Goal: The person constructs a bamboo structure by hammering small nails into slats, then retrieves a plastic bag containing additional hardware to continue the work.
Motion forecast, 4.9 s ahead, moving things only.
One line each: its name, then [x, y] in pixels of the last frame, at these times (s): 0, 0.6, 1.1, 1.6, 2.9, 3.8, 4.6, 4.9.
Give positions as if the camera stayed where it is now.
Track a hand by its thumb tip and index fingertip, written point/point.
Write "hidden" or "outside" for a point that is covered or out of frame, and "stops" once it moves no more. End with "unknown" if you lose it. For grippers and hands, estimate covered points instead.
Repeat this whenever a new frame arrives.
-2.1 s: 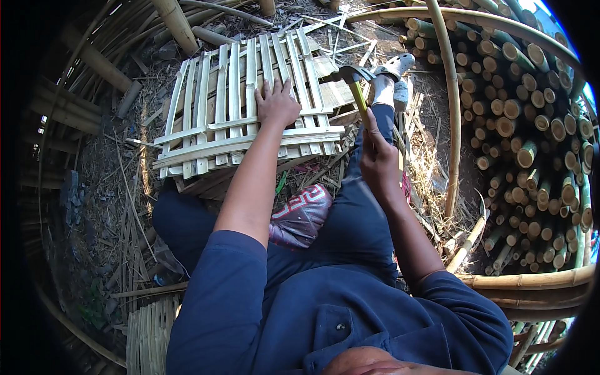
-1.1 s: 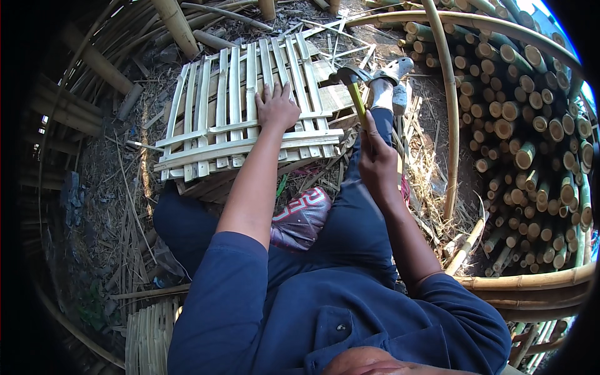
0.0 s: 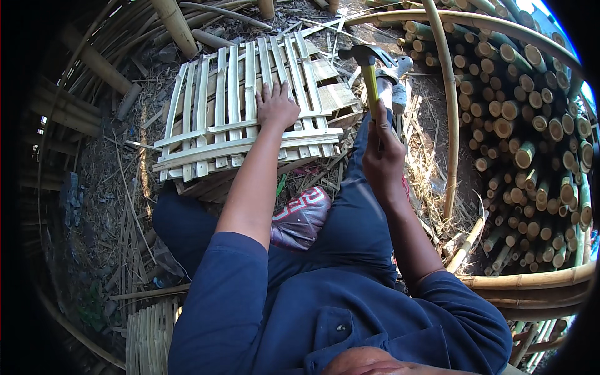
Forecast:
claw hammer with yellow and black handle: [371, 88] [343, 118] [374, 90] [352, 115] [343, 119] [351, 114] [357, 101] [341, 118]
right hand: [368, 135]/[377, 102] [353, 149]/[354, 126] [370, 132]/[379, 105] [360, 151]/[361, 125] [351, 152]/[352, 130] [357, 146]/[358, 123] [357, 146]/[363, 115] [350, 154]/[350, 126]

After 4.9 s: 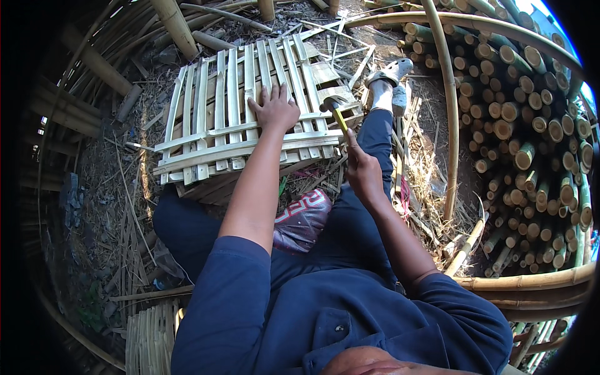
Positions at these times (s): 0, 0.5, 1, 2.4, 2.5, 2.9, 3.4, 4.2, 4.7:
claw hammer with yellow and black handle: [340, 121] [339, 124] [345, 123] [339, 126] [341, 125] [359, 117] [337, 129] [351, 127] [346, 124]
right hand: [349, 157]/[350, 129] [351, 157]/[349, 131] [358, 152]/[355, 128] [351, 157]/[349, 132] [350, 158]/[348, 133] [356, 161]/[357, 128] [349, 161]/[346, 135] [349, 147]/[358, 132] [331, 141]/[338, 152]

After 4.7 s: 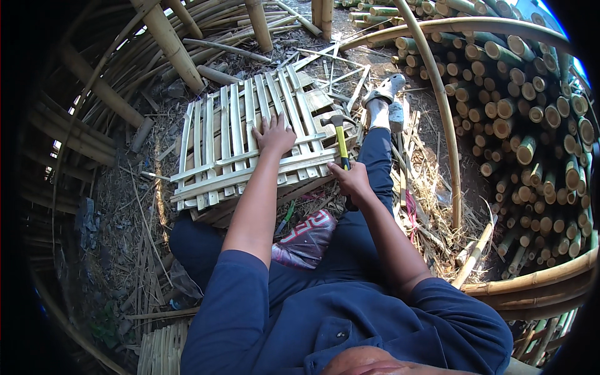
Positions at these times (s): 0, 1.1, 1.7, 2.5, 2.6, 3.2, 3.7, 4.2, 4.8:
claw hammer with yellow and black handle: [342, 145] [347, 152] [349, 154] [357, 149] [352, 153] [348, 154] [346, 154] [346, 155] [350, 152]
right hand: [330, 163]/[338, 172] [352, 167]/[360, 172] [353, 168]/[362, 170] [355, 164]/[364, 167] [355, 167]/[364, 169] stops

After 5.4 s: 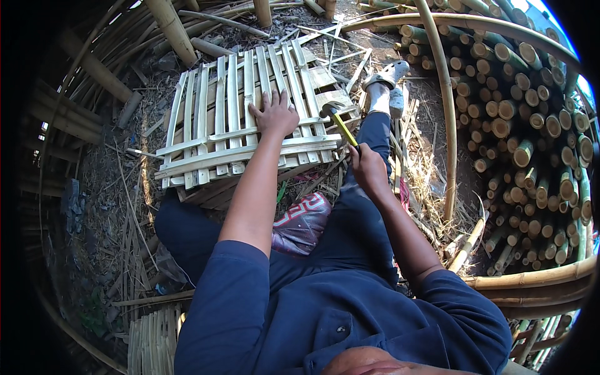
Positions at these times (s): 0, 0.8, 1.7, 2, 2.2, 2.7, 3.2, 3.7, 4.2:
claw hammer with yellow and black handle: [346, 133] [343, 136] [345, 131] [342, 134] [344, 127] [350, 134] [362, 148] [362, 147] [358, 139]
right hand: [351, 147]/[359, 153] [349, 150]/[356, 158] [349, 147]/[357, 155] [347, 150]/[356, 158] [351, 142]/[358, 151] [353, 148]/[358, 159] [365, 164]/[367, 176] [366, 165]/[368, 175] [362, 156]/[364, 166]

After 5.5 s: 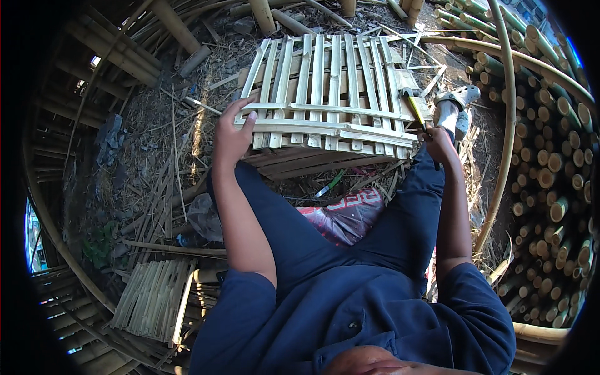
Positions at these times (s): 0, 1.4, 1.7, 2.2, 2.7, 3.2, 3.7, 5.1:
clear plastic bag of nails: [204, 217] [211, 207] [195, 189] [205, 119] [360, 182] [356, 183] [357, 219] [350, 209]
left hand: [255, 111]/[255, 96] [215, 219]/[219, 221] [172, 189]/[174, 186] [167, 147]/[176, 130] [319, 209]/[318, 186] [317, 183]/[326, 169] [343, 203]/[343, 167] [323, 191]/[322, 176]
right hand: [427, 132]/[426, 129] [283, 199]/[283, 193] [288, 200]/[289, 195] [326, 158]/[343, 128] [396, 188]/[394, 179] [404, 184]/[407, 187] [370, 230]/[371, 224] [367, 201]/[370, 190]

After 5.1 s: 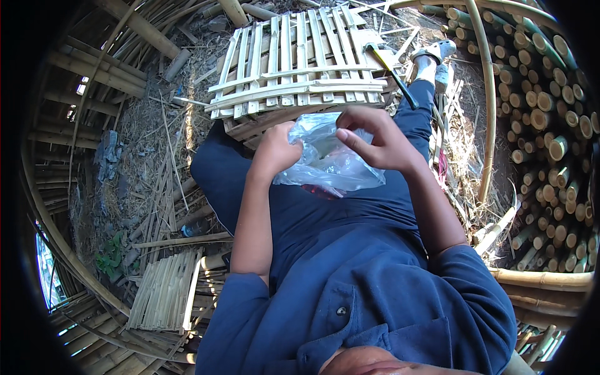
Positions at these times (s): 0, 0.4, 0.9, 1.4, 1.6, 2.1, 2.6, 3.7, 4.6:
clear plastic bag of nails: [328, 153] [334, 164] [329, 163] [329, 162] [328, 162] [326, 162] [324, 157] [300, 153] [193, 192]
left hand: [302, 143]/[300, 131] [310, 162]/[308, 142] [310, 159]/[307, 139] [311, 157]/[307, 138] [308, 156]/[305, 138] [308, 152]/[302, 134] [303, 145]/[299, 126] [265, 129]/[257, 110] [194, 197]/[189, 197]
right hand: [338, 135]/[341, 128] [333, 166]/[326, 152] [318, 163]/[311, 148] [320, 164]/[311, 146] [318, 163]/[310, 147] [318, 164]/[308, 145] [317, 159]/[307, 142] [316, 175]/[319, 171] [307, 156]/[309, 153]

